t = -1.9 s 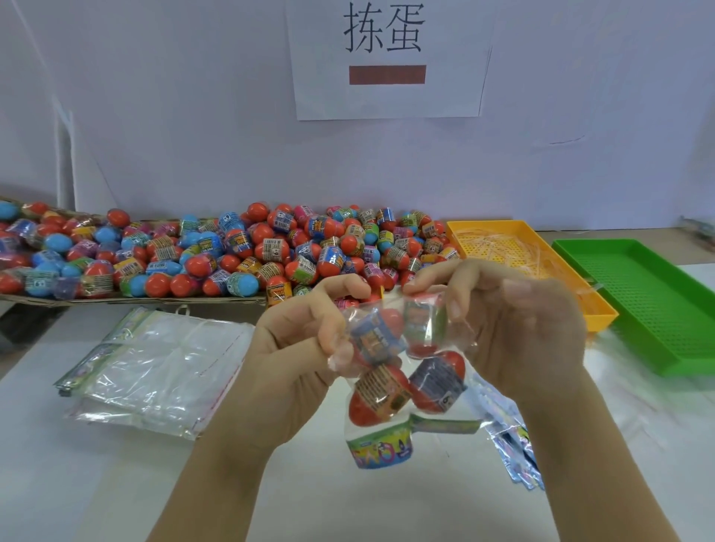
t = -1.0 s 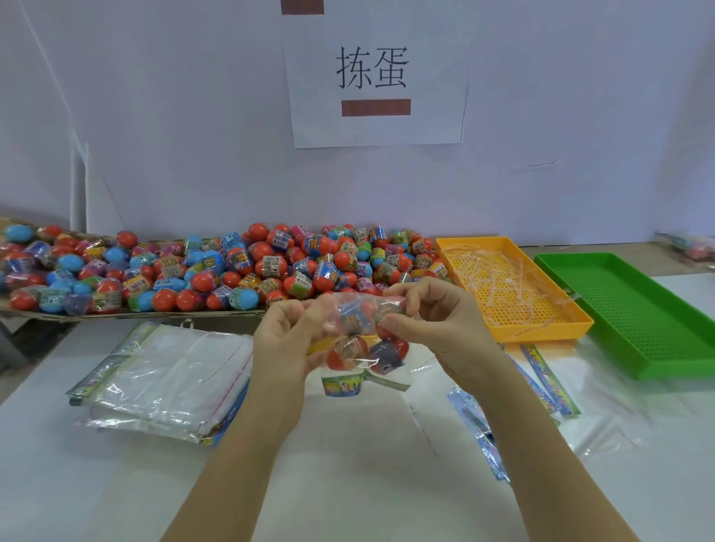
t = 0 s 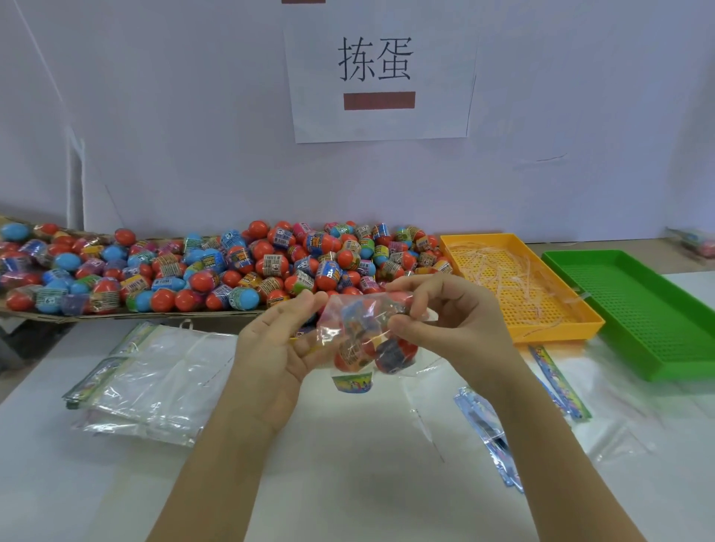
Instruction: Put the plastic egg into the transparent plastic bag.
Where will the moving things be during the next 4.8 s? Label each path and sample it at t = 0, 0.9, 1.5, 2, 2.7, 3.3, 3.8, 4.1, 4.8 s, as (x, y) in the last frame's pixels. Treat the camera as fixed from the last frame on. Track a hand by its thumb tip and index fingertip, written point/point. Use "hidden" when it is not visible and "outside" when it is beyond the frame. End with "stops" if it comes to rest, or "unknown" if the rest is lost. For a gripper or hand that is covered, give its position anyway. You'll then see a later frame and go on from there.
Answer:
clear bag of four red eggs: (366, 338) (356, 347) (354, 344) (354, 347) (348, 352) (344, 355) (356, 341) (369, 332) (376, 327)
left hand: (315, 301)/(328, 300) (307, 290)/(324, 302) (358, 324)/(353, 305) (357, 321)/(362, 310) (354, 328)/(350, 305) (359, 333)/(341, 313) (334, 301)/(352, 294) (331, 307)/(334, 286) (321, 301)/(335, 296)
right hand: (391, 327)/(410, 321) (373, 341)/(389, 334) (403, 293)/(390, 277) (385, 308)/(383, 288) (387, 306)/(388, 290) (405, 297)/(401, 290) (380, 318)/(369, 296) (402, 299)/(398, 288) (408, 292)/(392, 294)

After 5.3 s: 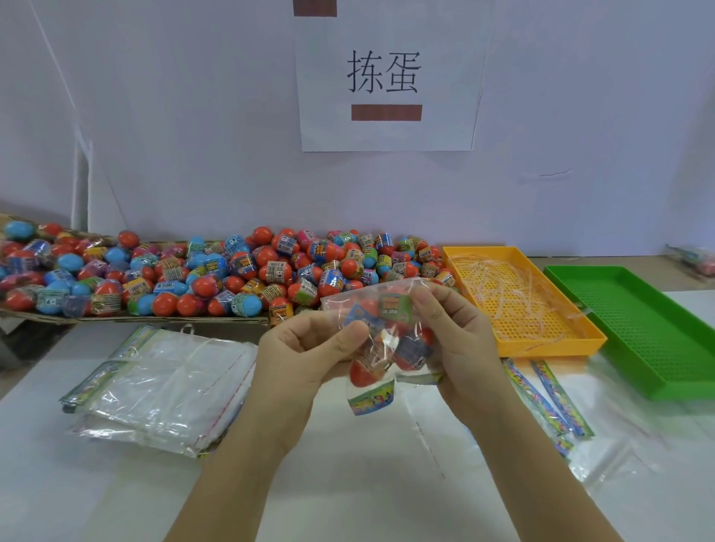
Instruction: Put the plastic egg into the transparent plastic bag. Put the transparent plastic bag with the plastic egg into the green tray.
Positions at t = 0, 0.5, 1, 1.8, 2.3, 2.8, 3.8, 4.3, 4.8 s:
clear bag of four red eggs: (382, 340) (377, 331) (379, 332) hidden hidden (659, 251) stops
clear bag with colorful header: hidden hidden hidden hidden hidden hidden (478, 394) (355, 309) (343, 361)
left hand: (362, 332)/(363, 318) (341, 329)/(347, 322) (345, 321)/(350, 320) unknown
right hand: (415, 293)/(396, 290) (417, 305)/(404, 308) (418, 304)/(405, 309) unknown

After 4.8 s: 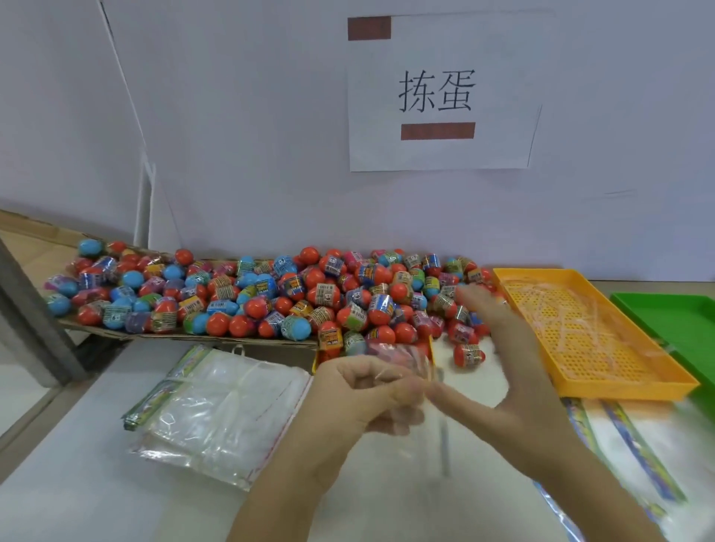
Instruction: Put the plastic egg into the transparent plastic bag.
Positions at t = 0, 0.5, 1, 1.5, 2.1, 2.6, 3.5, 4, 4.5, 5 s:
clear bag with colorful header: (404, 402) (428, 392) (402, 398) (414, 406) (451, 397) (395, 367) (408, 370) (392, 375) (384, 356) (407, 363)
blue egg with green label: (533, 378) (533, 378) (534, 373) (493, 341) (501, 319) (500, 372) (469, 379) (456, 371) (443, 360) (465, 351)
left hand: (428, 389)/(423, 381) (421, 352)/(432, 359) (407, 370)/(404, 354) (438, 384)/(434, 372) (465, 417)/(446, 391) (432, 396)/(424, 382) (430, 385)/(424, 371) (441, 398)/(444, 381) (443, 395)/(440, 382) (477, 433)/(476, 387)
right hand: (425, 386)/(448, 290) (429, 375)/(435, 376) (514, 374)/(523, 341) (483, 366)/(498, 310) (511, 325)/(492, 308) (526, 355)/(487, 369) (477, 378)/(464, 372) (455, 387)/(441, 362) (443, 376)/(435, 337) (458, 372)/(454, 335)

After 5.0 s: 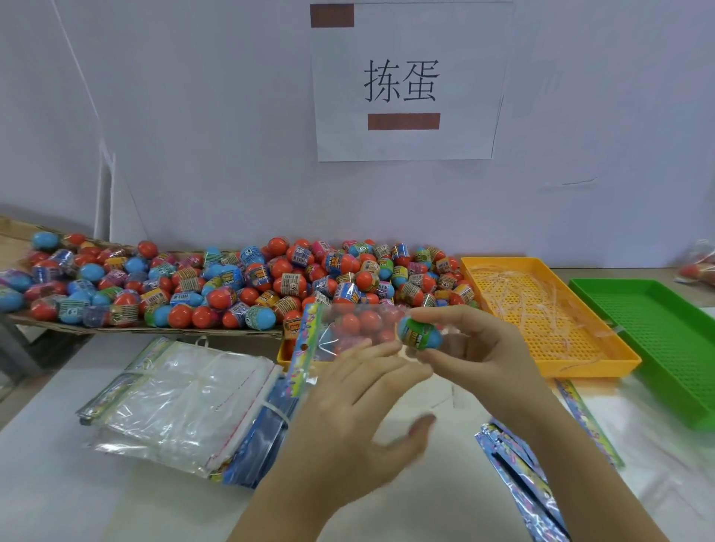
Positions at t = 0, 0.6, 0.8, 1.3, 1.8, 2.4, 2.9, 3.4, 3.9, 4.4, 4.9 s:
clear bag with colorful header: (363, 346) (372, 421) (374, 434) (392, 383) (383, 368) (391, 341) (367, 341) (366, 341) (351, 338) (384, 350) (394, 348)
blue egg with green label: (419, 333) (417, 387) (409, 401) (375, 352) (372, 376) (380, 370) (357, 369) (354, 364) (347, 373) (363, 389) (371, 396)
red egg with green label: (473, 334) (473, 334) (473, 334) (473, 334) (473, 334) (473, 334) (474, 334) (480, 352) (486, 352) (469, 307) (423, 331)
left hand: (429, 411)/(426, 367) (409, 408)/(404, 379) (417, 412)/(410, 391) (380, 352)/(381, 333) (363, 339)/(372, 321) (378, 344)/(384, 339) (366, 342)/(368, 335) (401, 387)/(381, 334) (397, 376)/(387, 337) (396, 392)/(389, 366) (398, 400)/(398, 368)
right hand: (414, 354)/(408, 318) (424, 406)/(414, 361) (419, 414)/(405, 378) (432, 348)/(424, 301) (381, 363)/(388, 361) (391, 367)/(398, 356) (468, 335)/(473, 299) (476, 347)/(474, 337) (490, 344)/(493, 343) (462, 337)/(469, 285) (413, 347)/(417, 316)

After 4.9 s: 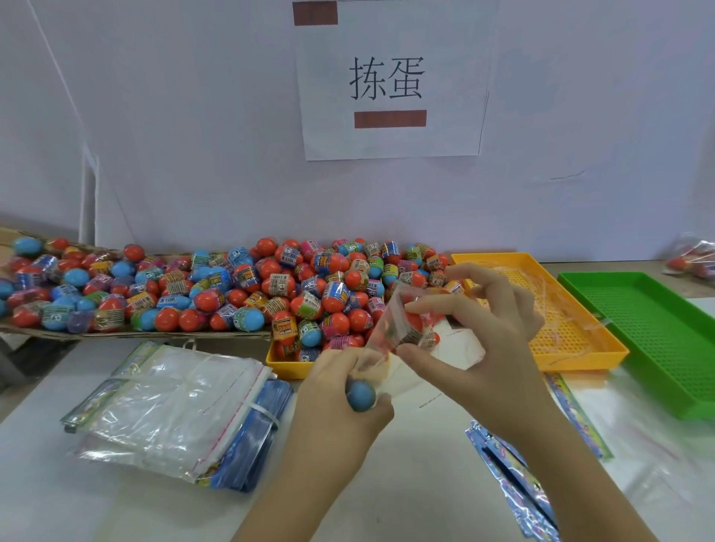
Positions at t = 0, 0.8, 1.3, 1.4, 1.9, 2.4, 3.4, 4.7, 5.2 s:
clear bag with colorful header: (382, 346) (393, 349) (359, 351) (357, 348) (344, 345) (345, 350) (389, 354) (367, 353) (374, 351)
blue egg with green label: (360, 394) (363, 395) (343, 371) (357, 386) (357, 389) (344, 392) (362, 399) hidden (339, 384)
red egg with green label: (407, 329) (387, 390) (375, 356) (383, 369) (378, 379) (373, 385) hidden (375, 397) (378, 402)
red egg with orange label: (428, 340) (428, 340) hidden hidden hidden (426, 343) (387, 391) (349, 358) (358, 361)
red egg with pink label: (418, 317) (418, 317) (418, 317) (418, 317) (418, 317) (418, 317) hidden (423, 268) (395, 308)
left hand: (387, 398)/(386, 366) (409, 399)/(396, 368) (398, 381)/(393, 346) (381, 359)/(388, 340) (376, 361)/(377, 336) (386, 377)/(372, 336) (402, 399)/(391, 366) (375, 366)/(372, 344) (383, 372)/(374, 338)
right hand: (397, 345)/(402, 313) (392, 377)/(383, 383) (386, 347)/(386, 347) (391, 347)/(389, 348) (368, 364)/(370, 342) (417, 339)/(418, 322) (392, 354)/(367, 360) (423, 270)/(437, 249) (391, 317)/(397, 308)

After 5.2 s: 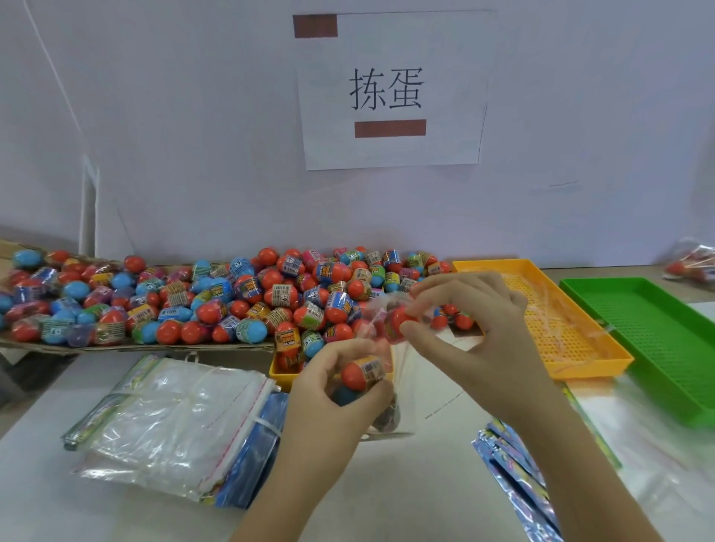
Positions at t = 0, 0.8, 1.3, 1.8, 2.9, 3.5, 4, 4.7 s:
clear bag with colorful header: (380, 363) (381, 373) (382, 397) (385, 382) (371, 373) (375, 412) (375, 408) (360, 386)
blue egg with green label: (344, 397) (353, 418) (360, 434) (362, 413) (356, 420) (353, 455) (345, 446) (335, 434)
red egg with green label: (385, 416) (386, 422) (390, 439) (394, 413) (394, 411) (379, 453) (367, 448) (377, 434)
red egg with orange label: (363, 373) (361, 387) (362, 384) (377, 381) (352, 383) (370, 418) (368, 420) (344, 397)
red egg with pink label: (402, 321) (396, 361) (410, 391) (407, 367) (398, 377) (396, 415) (386, 413) (385, 391)
thin clear adhesive backing strip: hidden hidden hidden hidden (360, 295) (363, 330) (374, 341) (554, 304)
left hand: (388, 384)/(379, 350) (417, 395)/(395, 338) (409, 389)/(400, 355) (382, 364)/(379, 345) (332, 339)/(341, 322) (374, 357)/(374, 324) (368, 373)/(369, 352) (332, 345)/(326, 313)
right hand: (397, 330)/(404, 321) (399, 327)/(390, 328) (401, 341)/(390, 376) (384, 341)/(378, 325) (370, 345)/(366, 336) (365, 335)/(361, 316) (379, 331)/(373, 338) (570, 280)/(563, 284)

